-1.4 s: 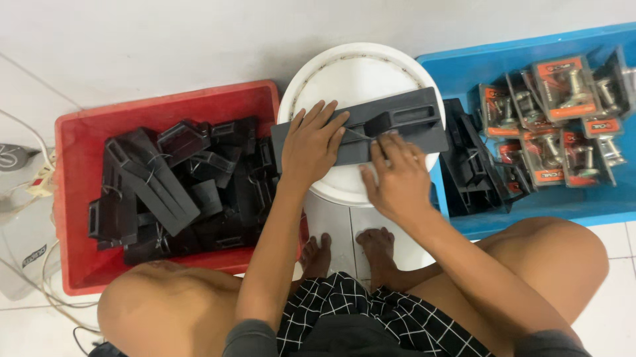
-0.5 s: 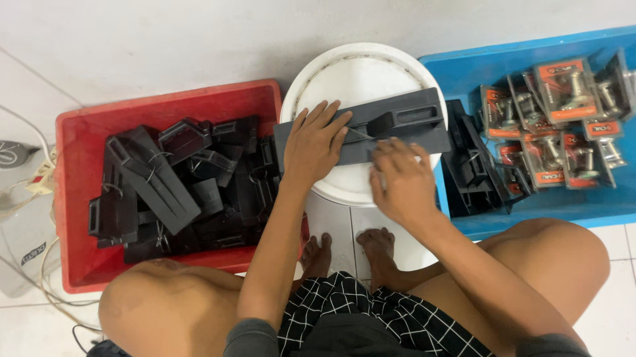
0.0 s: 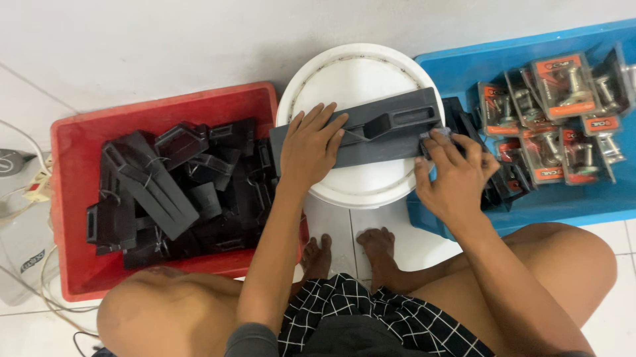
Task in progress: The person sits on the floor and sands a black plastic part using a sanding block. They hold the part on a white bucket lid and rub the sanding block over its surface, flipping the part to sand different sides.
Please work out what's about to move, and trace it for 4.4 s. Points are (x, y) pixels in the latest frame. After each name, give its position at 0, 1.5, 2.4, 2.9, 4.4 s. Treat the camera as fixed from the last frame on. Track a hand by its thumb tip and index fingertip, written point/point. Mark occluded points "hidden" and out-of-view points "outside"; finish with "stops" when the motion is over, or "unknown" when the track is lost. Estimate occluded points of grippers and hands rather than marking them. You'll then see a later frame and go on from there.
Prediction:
small gray sandpaper piece: (433, 140) (395, 148) (398, 146) (406, 143) (408, 128)
right hand: (422, 161)/(424, 144) (380, 180)/(387, 155) (382, 175)/(390, 152) (386, 171)/(400, 145) (392, 158)/(398, 135)

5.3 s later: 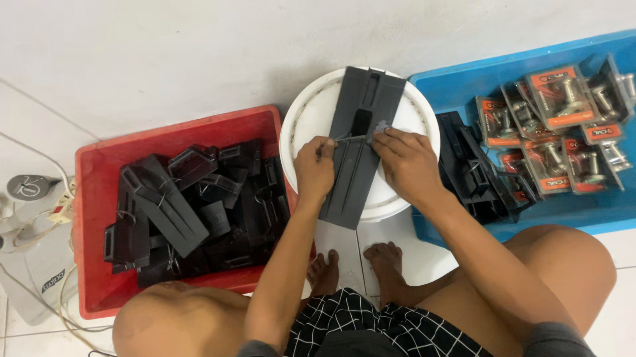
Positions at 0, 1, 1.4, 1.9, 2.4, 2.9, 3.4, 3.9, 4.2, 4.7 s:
small gray sandpaper piece: (381, 131) (369, 164) (377, 140) (377, 140) (373, 190) (386, 141) (364, 160) (364, 205) (374, 169) (373, 186)
left hand: (329, 143)/(337, 146) (330, 136)/(335, 135) (342, 130)/(345, 122) (347, 124)/(348, 120) (345, 123)/(347, 119) (337, 121)/(344, 116) stops
right hand: (382, 152)/(371, 146) (377, 184)/(363, 177) (389, 153)/(375, 144) (388, 152)/(374, 144) (384, 201)/(371, 198) (400, 148)/(383, 143) (371, 171)/(357, 167) (384, 204)/(361, 203) (386, 183)/(371, 177) (383, 197)/(369, 191)

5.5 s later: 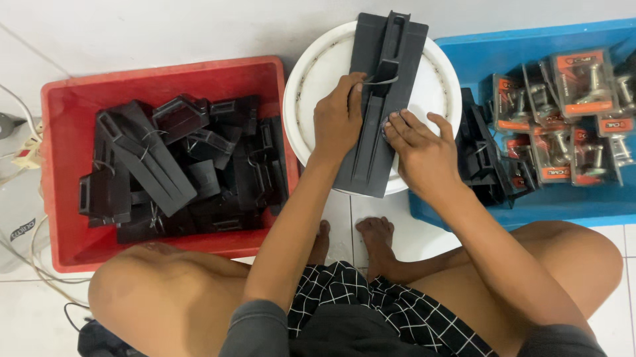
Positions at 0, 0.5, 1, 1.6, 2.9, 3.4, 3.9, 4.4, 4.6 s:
black plastic plastering trowel: (378, 103) (377, 103) (377, 104) (380, 104) (404, 67) (376, 77) stops
small gray sandpaper piece: (392, 123) (396, 111) (396, 106) (391, 132) (423, 131) (406, 135) (403, 130) stops
left hand: (358, 84)/(364, 81) (360, 86)/(364, 82) (358, 85)/(364, 82) (364, 85)/(366, 81) (396, 60)/(386, 58) (369, 55)/(384, 64) (335, 55)/(362, 59) (331, 55)/(363, 58) (339, 56)/(359, 60)
right hand: (403, 139)/(386, 127) (402, 128)/(389, 114) (395, 120)/(389, 112) (394, 148)/(386, 138) (439, 141)/(423, 124) (414, 139)/(399, 129) (414, 133)/(403, 124) stops

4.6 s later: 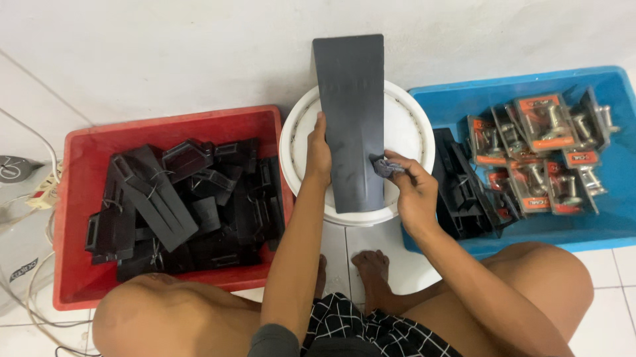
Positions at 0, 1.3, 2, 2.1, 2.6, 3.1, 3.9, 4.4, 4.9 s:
small gray sandpaper piece: (387, 166) (377, 170) (361, 201) (377, 197) (372, 179) (373, 165) (358, 159) (362, 150) (362, 151)
left hand: (323, 108)/(342, 110) (332, 136)/(324, 113) (330, 137)/(327, 110) (330, 137)/(328, 110) (327, 140)/(326, 118) (362, 197)/(360, 193) (367, 226)/(366, 200) stops
right hand: (397, 170)/(386, 162) (379, 181)/(370, 171) (369, 208)/(358, 210) (385, 208)/(381, 209) (381, 186)/(370, 181) (377, 172)/(369, 164) (359, 190)/(356, 168) (359, 173)/(359, 159) (355, 176)/(355, 158)

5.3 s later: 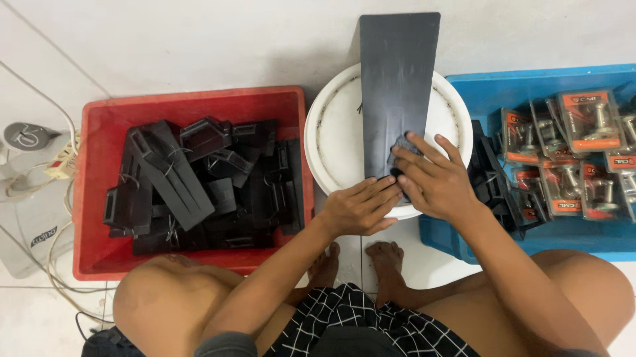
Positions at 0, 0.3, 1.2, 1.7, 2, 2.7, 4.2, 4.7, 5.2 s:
small gray sandpaper piece: (403, 151) (398, 158) (403, 156) (408, 146) (393, 147) (402, 133) (404, 114) (405, 108) (405, 108)
left hand: (398, 220)/(398, 196) (399, 220)/(395, 200) (400, 219)/(396, 195) (400, 219)/(398, 189) (399, 220)/(391, 193) (400, 219)/(397, 190) (395, 228)/(407, 172) (387, 224)/(408, 172) (384, 223)/(404, 177)
right hand: (398, 177)/(396, 166) (391, 188)/(389, 176) (399, 184)/(400, 177) (404, 173)/(402, 160) (385, 176)/(386, 154) (395, 160)/(394, 140) (398, 150)/(396, 122) (394, 151)/(395, 117) (393, 150)/(394, 116)

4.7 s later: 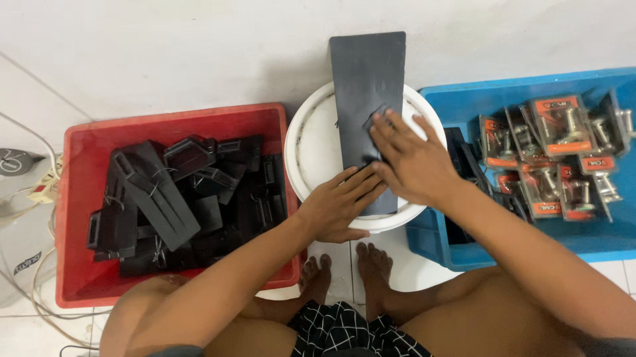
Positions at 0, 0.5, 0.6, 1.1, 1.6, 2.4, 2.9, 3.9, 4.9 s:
small gray sandpaper piece: (379, 122) (378, 121) (378, 129) (381, 130) (368, 137) (366, 103) (379, 92) (371, 94) (377, 77)
right hand: (371, 164)/(370, 130) (369, 163)/(369, 129) (373, 170)/(371, 139) (376, 167)/(374, 138) (366, 173)/(361, 147) (356, 143)/(359, 111) (359, 132)/(368, 99) (349, 137)/(363, 101) (361, 113)/(371, 81)

